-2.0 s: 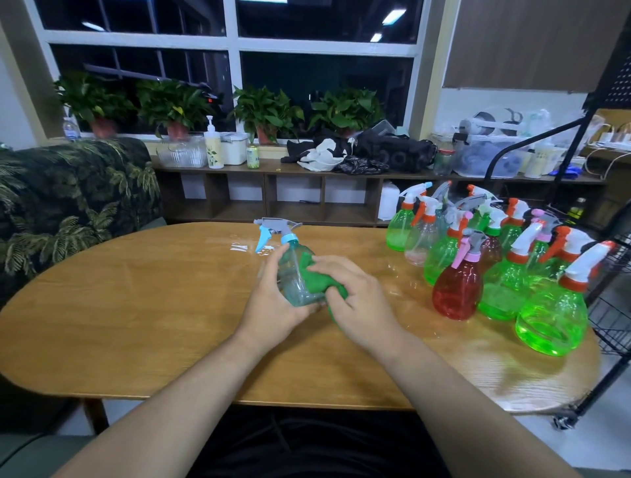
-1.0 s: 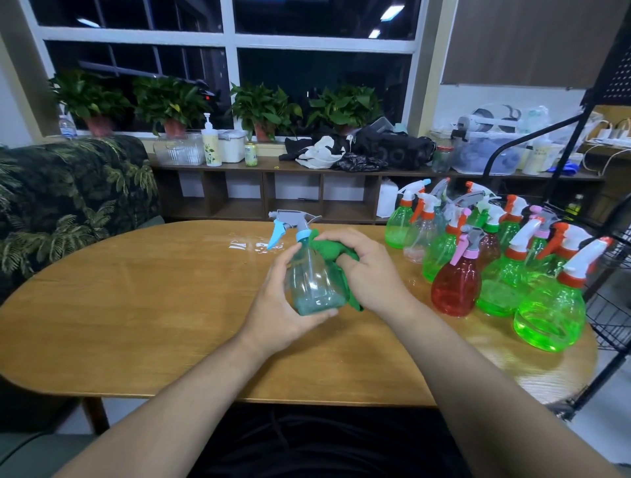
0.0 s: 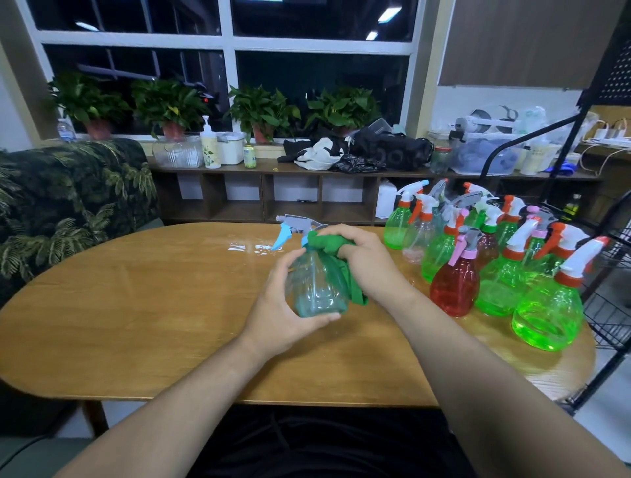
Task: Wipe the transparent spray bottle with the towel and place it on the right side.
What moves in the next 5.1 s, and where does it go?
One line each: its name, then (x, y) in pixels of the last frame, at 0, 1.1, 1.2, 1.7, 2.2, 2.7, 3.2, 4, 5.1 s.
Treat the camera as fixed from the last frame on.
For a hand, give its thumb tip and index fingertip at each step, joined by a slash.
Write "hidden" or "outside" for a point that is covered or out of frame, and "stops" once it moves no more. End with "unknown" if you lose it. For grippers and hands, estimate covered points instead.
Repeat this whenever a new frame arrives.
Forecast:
transparent spray bottle with blue trigger: (315, 280) (290, 268) (296, 271) (330, 294) (307, 283) (323, 295) (333, 298) (295, 274) (296, 274)
green towel: (340, 258) (317, 285) (320, 283) (361, 285) (338, 291) (345, 282) (360, 282) (324, 290) (331, 292)
left hand: (337, 315)/(305, 252) (321, 295)/(285, 242) (322, 303)/(291, 246) (345, 337)/(329, 262) (336, 314)/(304, 252) (344, 334)/(325, 265) (349, 345)/(331, 266) (326, 303)/(294, 248) (326, 302)/(294, 248)
right hand: (342, 252)/(317, 238) (334, 296)/(311, 274) (338, 293)/(321, 271) (361, 277)/(353, 257) (349, 297)/(331, 280) (353, 286)/(341, 265) (358, 278)/(350, 259) (340, 297)/(322, 281) (343, 298)/(325, 280)

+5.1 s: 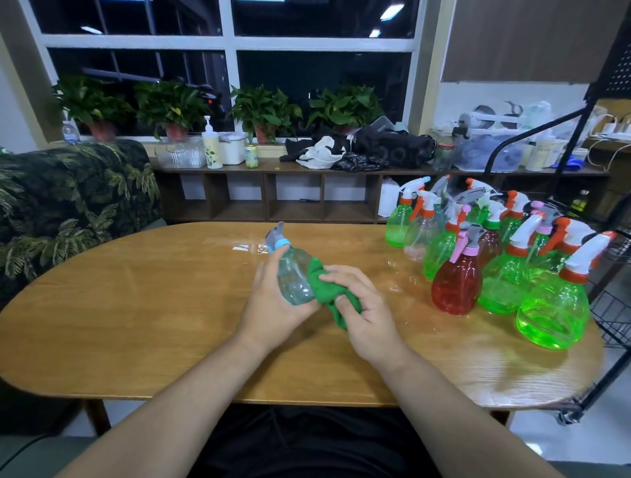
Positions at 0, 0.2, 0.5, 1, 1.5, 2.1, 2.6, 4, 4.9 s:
transparent spray bottle with blue trigger: (294, 272) (297, 276) (327, 298) (319, 288) (316, 289) (328, 295) (301, 276) (306, 282) (322, 292)
green towel: (329, 290) (328, 289) (356, 285) (348, 287) (342, 282) (358, 285) (323, 292) (334, 287) (353, 291)
left hand: (325, 301)/(292, 246) (326, 308)/(297, 249) (346, 342)/(332, 267) (341, 326)/(318, 255) (338, 328)/(320, 258) (344, 339)/(328, 261) (326, 311)/(300, 250) (329, 317)/(309, 252) (343, 331)/(323, 258)
right hand: (342, 296)/(323, 278) (343, 295)/(322, 277) (358, 283)/(345, 263) (353, 287)/(338, 265) (350, 288)/(337, 264) (359, 283)/(348, 262) (339, 297)/(319, 275) (343, 290)/(329, 267) (352, 286)/(340, 267)

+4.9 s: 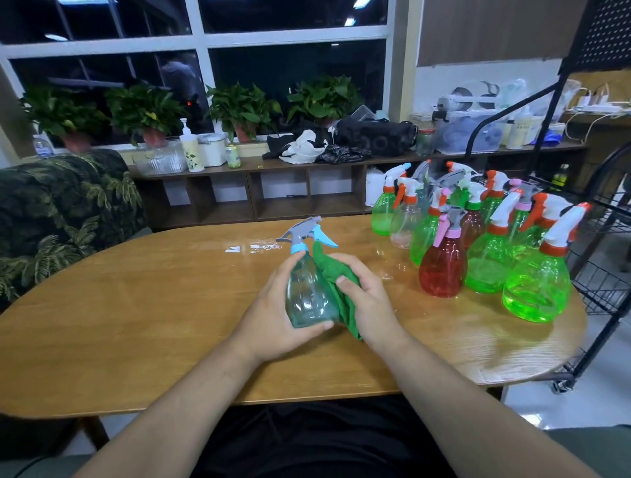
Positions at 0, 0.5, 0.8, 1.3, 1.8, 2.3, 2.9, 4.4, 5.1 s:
transparent spray bottle with blue trigger: (308, 288) (282, 267) (290, 269) (304, 245) (304, 237) (296, 271) (301, 279) (290, 282) (287, 278)
green towel: (339, 284) (328, 285) (332, 281) (341, 293) (351, 283) (352, 279) (335, 272) (319, 242) (326, 236)
left hand: (332, 325)/(306, 253) (311, 290)/(279, 246) (298, 255)/(281, 244) (328, 257)/(292, 231) (328, 262)/(310, 230) (311, 286)/(298, 243) (316, 291)/(295, 243) (302, 281)/(282, 237) (293, 274)/(275, 236)
right hand: (337, 278)/(324, 260) (330, 281)/(318, 258) (335, 279)/(323, 254) (342, 263)/(329, 250) (350, 262)/(325, 256) (350, 261)/(332, 265) (345, 262)/(340, 253) (319, 244)/(308, 227) (324, 229)/(317, 210)

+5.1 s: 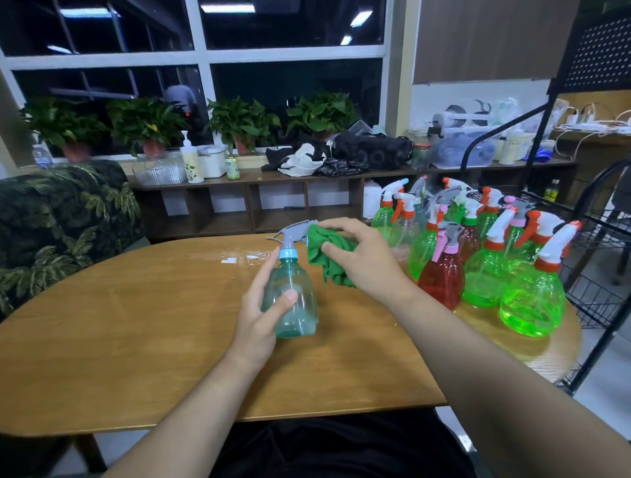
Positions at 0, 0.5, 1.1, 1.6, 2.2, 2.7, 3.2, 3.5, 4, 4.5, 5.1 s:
transparent spray bottle with blue trigger: (290, 293) (289, 287) (295, 282) (301, 291) (307, 299) (305, 297) (299, 294) (303, 297) (302, 286) (361, 283) (465, 291)
green towel: (328, 251) (331, 306) (339, 303) (340, 303) (323, 252) (327, 244) (342, 252) (333, 235) (349, 290) (402, 298) (521, 305)
left hand: (296, 288)/(278, 251) (291, 276)/(279, 264) (312, 294)/(287, 264) (290, 289)/(295, 270) (311, 291)/(289, 248) (301, 290)/(286, 249) (294, 286)/(276, 249) (296, 288)/(284, 253) (293, 279)/(286, 252) (370, 282)/(360, 247) (479, 297)/(460, 270)
right hand: (327, 245)/(320, 225) (326, 291)/(323, 275) (337, 289)/(336, 275) (338, 290)/(335, 274) (318, 252)/(315, 233) (323, 243)/(321, 228) (340, 236)/(320, 228) (333, 224)/(319, 212) (345, 265)/(335, 256) (385, 281)/(393, 257) (496, 296)/(512, 270)

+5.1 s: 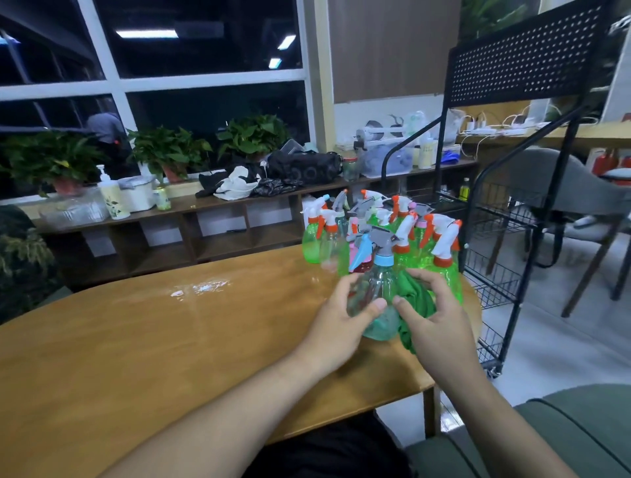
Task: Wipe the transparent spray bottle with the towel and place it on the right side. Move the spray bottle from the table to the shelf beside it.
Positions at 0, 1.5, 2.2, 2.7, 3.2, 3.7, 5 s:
transparent spray bottle with blue trigger: (378, 297) (348, 266) stops
green towel: (413, 304) (284, 309) (125, 319) (39, 340) (15, 366) (15, 366) hidden
black wire shelf rack with pegboard: (483, 212) (483, 212) (483, 212) (483, 212) (483, 212) (483, 212) (472, 184)
left hand: (385, 301)/(370, 278) (284, 280)/(276, 297) (114, 321)/(120, 291) (9, 337)/(19, 316) (150, 288)/(147, 271) (291, 234)/(292, 216) (392, 182)/(393, 170)
right hand: (397, 298)/(405, 273) (274, 315)/(279, 272) (143, 326)/(150, 295) (65, 330)/(60, 320) (165, 275)/(160, 262) (292, 216)/(287, 204) (426, 188)/(428, 178)

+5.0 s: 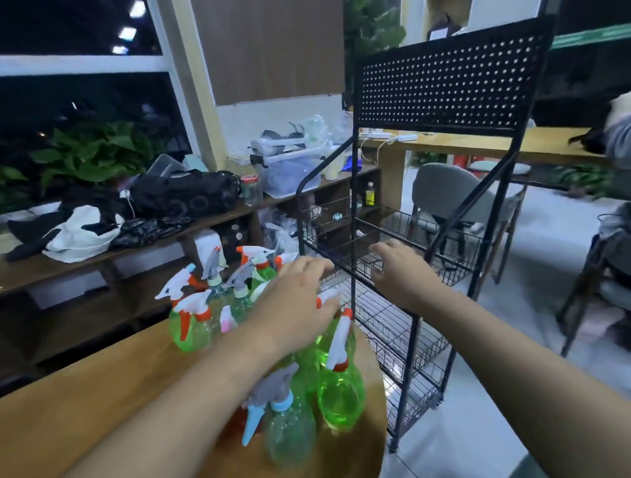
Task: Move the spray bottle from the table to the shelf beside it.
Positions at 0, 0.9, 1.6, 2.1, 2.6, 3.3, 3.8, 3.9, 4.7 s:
green spray bottle with white and orange head: (304, 367) (304, 367) (304, 367) (304, 367) (299, 358) (333, 236) (335, 240) (333, 246) (331, 256)
green spray bottle with white and orange head: (330, 335) (330, 335) (330, 335) (330, 335) (334, 332) (378, 223) (362, 214) (357, 218) (351, 235)
black wire shelf rack with pegboard: (414, 241) (426, 275) (433, 297) (437, 294) stops
left hand: (338, 289)/(333, 262) (323, 274)/(327, 259) (315, 289)/(316, 279) (305, 312)/(287, 308) (298, 307)/(279, 322) (331, 169)/(313, 190) (337, 195)/(328, 201) (334, 204)/(328, 205) (335, 221)/(321, 220)
right hand: (373, 270)/(370, 248) (438, 324)/(418, 288) (422, 328)/(417, 309) (337, 294)/(319, 276) (333, 298)/(329, 293) (381, 172)/(381, 176) (368, 178)/(368, 181) (360, 182)/(363, 188) (360, 219)/(357, 194)

